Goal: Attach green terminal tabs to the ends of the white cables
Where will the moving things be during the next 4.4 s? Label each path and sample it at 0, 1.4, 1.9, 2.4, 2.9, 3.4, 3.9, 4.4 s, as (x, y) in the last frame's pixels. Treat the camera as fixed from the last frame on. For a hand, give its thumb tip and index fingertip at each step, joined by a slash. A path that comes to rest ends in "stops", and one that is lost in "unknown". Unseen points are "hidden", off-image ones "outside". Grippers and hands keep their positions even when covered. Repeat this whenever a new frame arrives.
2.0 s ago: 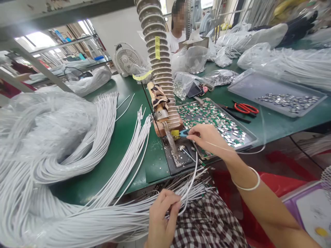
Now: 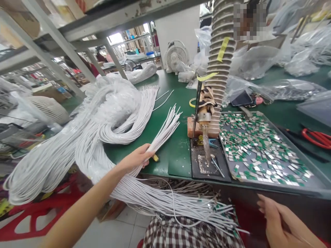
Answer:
bundle of white cables: (159, 140) (156, 215) (162, 205) (173, 199) (183, 200) (187, 198) (185, 196) (172, 185)
thin solder wire: (295, 238) outside (199, 247) outside (225, 245) outside (253, 233) (310, 222)
left hand: (156, 149)/(155, 154) (161, 210)/(184, 232) (162, 195)/(170, 210) (166, 183)/(179, 199) unknown
right hand: (266, 201)/(261, 193) outside/(199, 209) (181, 232)/(184, 205) (231, 215)/(221, 217) (198, 210)/(190, 209) (211, 213)/(208, 212) (215, 205)/(210, 208) (248, 170)/(249, 173)

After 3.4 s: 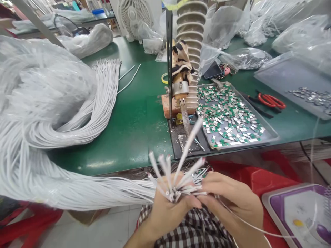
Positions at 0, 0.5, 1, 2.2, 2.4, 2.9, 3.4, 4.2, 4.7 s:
bundle of white cables: (173, 187) (170, 185) (152, 179) (169, 161) (169, 161) (160, 163) (153, 171) (154, 170) (168, 155)
thin solder wire: (238, 218) (238, 197) (269, 167) (229, 178) (230, 180) (244, 168) (232, 153) (220, 185) hidden
green terminal tab: hidden hidden hidden (196, 154) (196, 154) (190, 160) (187, 167) (189, 165) (194, 151)
left hand: (199, 195)/(200, 198) (195, 183)/(198, 186) (182, 175)/(188, 177) (188, 159)/(192, 163) (188, 159)/(193, 164) (181, 160)/(182, 167) (178, 165)/(177, 177) (177, 164)/(179, 173) (184, 154)/(187, 159)
right hand: (199, 191)/(197, 194) (201, 181)/(197, 186) (223, 138)/(225, 141) (198, 159)/(197, 156) (198, 159)/(197, 155) (207, 141)/(201, 145) (194, 147)/(196, 165) (190, 146)/(190, 150) (215, 155)/(208, 148)

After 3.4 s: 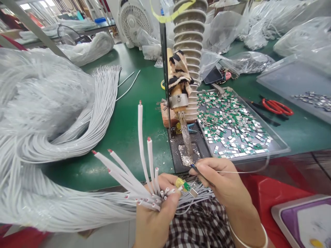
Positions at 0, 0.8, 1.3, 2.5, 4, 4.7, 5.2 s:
bundle of white cables: (150, 193) (152, 191) (167, 171) (172, 176) (166, 168) (185, 194) (176, 195)
thin solder wire: (238, 172) (226, 210) hidden (238, 191) (222, 188) (242, 219) (242, 220)
green terminal tab: (188, 187) (190, 185) (196, 168) (197, 167) (192, 164) hidden hidden
left hand: (177, 185)/(176, 199) (177, 183)/(179, 195) (185, 170)/(188, 177) (188, 173)/(192, 178) (187, 166)/(186, 173) (191, 193)/(206, 201) (195, 195)/(198, 206)
right hand: (195, 163)/(198, 183) (190, 160)/(191, 164) (219, 173)/(211, 166) (205, 168)/(200, 174) (200, 171)/(198, 169) (209, 187)/(202, 190) (206, 195)/(199, 199)

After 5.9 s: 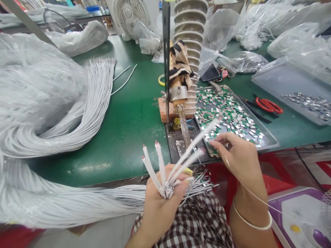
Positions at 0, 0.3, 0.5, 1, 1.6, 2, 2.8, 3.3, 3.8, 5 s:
bundle of white cables: (167, 183) (167, 174) (167, 172) (166, 170) (165, 165) (166, 170) (165, 162) (163, 166) (139, 180) (162, 190)
thin solder wire: (246, 187) (225, 177) (223, 185) (226, 193) (231, 198) (236, 203) (230, 198) (225, 193) (241, 199) (238, 224)
green terminal tab: hidden (197, 164) (193, 161) (194, 162) (193, 155) (193, 160) (189, 155) (187, 157) (202, 175) hidden
left hand: (186, 179)/(193, 183) (183, 168)/(189, 174) (184, 166)/(190, 171) (183, 164)/(187, 169) (182, 158)/(187, 164) (182, 164)/(187, 168) (183, 159)/(182, 166) (182, 163)/(182, 168) (157, 169)/(169, 178) (182, 185)/(185, 187)
right hand: (210, 140)/(214, 145) (201, 163)/(199, 165) (194, 164)/(195, 161) (209, 164)/(208, 149) (199, 164)/(196, 156) (209, 164)/(201, 167) (199, 159)/(196, 156) (202, 164)/(200, 159) (206, 178)/(209, 182) (193, 184)/(188, 188)

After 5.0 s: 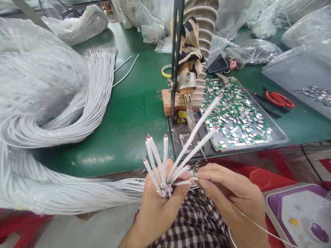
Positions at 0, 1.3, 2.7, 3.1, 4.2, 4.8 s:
bundle of white cables: (167, 183) (174, 170) (172, 156) (172, 161) (170, 157) (173, 163)
thin solder wire: (248, 219) (252, 191) (239, 188) (249, 187) (245, 179) (248, 181)
green terminal tab: hidden (208, 166) (199, 147) (199, 153) (194, 146) (197, 153)
left hand: (187, 178)/(190, 180) (188, 164)/(195, 169) (188, 151)/(193, 157) (187, 156)/(192, 163) (188, 151)/(193, 158) (189, 160)/(194, 166)
right hand: (199, 178)/(194, 182) (209, 159)/(212, 161) (206, 154)/(206, 145) (217, 155)/(208, 157) (208, 152)/(205, 149) (213, 157)/(206, 151)

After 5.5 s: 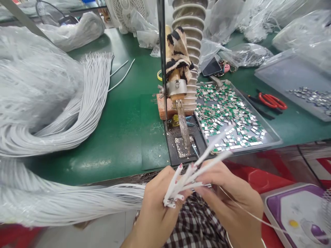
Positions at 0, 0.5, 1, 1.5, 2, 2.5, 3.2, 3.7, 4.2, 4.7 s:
bundle of white cables: (178, 189) (176, 186) (167, 187) (167, 176) (168, 168) (165, 163) (169, 169) (164, 163) (173, 174) (173, 189)
thin solder wire: (243, 209) (270, 200) (258, 169) (234, 195) (241, 186) (235, 183) (234, 188) (234, 192) (227, 188) (230, 210)
green terminal tab: hidden hidden hidden (193, 161) (193, 157) (192, 154) (191, 159) (188, 152) (195, 165) hidden
left hand: (187, 184)/(193, 191) (186, 182)/(192, 191) (184, 179)/(190, 183) (183, 166)/(190, 173) (181, 162)/(188, 169) (180, 158)/(185, 167) (183, 162)/(185, 173) (182, 156)/(182, 166) (187, 170)/(192, 176) (193, 184)/(194, 190)
right hand: (196, 182)/(196, 184) (209, 163)/(205, 172) (219, 131)/(213, 133) (194, 166)/(197, 167) (206, 165)/(201, 157) (199, 162)/(195, 154) (203, 162)/(198, 152) (199, 161)/(194, 155) (203, 165)/(198, 159) (194, 182)/(192, 184)

